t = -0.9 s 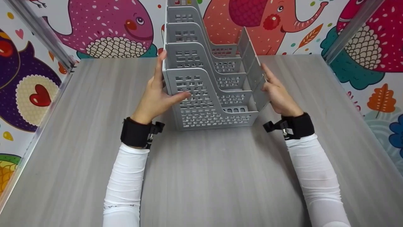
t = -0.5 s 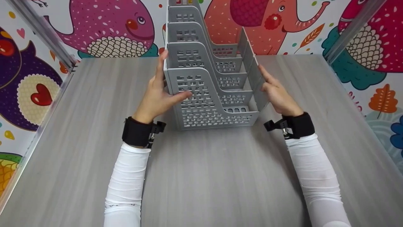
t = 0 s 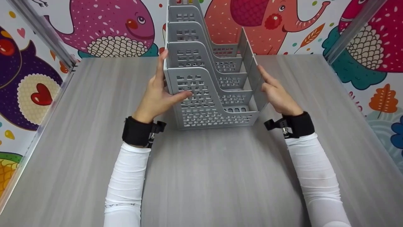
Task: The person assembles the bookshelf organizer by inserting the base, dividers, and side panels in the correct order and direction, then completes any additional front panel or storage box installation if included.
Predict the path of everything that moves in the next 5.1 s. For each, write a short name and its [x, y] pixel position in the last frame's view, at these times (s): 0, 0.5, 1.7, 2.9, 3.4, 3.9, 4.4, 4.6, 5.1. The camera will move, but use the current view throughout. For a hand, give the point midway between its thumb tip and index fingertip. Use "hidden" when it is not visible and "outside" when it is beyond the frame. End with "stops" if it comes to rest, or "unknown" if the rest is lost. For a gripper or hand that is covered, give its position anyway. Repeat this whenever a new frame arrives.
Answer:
gray plastic front panel: [252, 71] [251, 71] [251, 76] [248, 80] stops
right hand: [260, 79] [258, 80] [247, 60] [238, 73] stops

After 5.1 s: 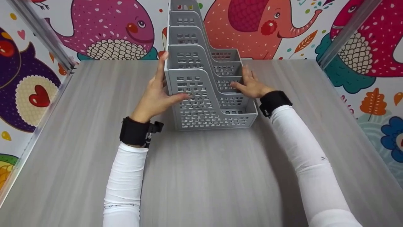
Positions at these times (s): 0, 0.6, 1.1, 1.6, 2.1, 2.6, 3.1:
gray perforated file organizer: [205, 78] [202, 74] [211, 70] [226, 60] [225, 58] [225, 53] [225, 52]
gray plastic front panel: [246, 84] [244, 99] [244, 105] [236, 107] [225, 102] [225, 97] [225, 94]
left hand: [177, 78] [154, 67] [171, 88] [194, 113] [183, 99] [187, 97] [187, 97]
right hand: [237, 77] [242, 100] [240, 107] [232, 99] [259, 95] [257, 92] [256, 91]

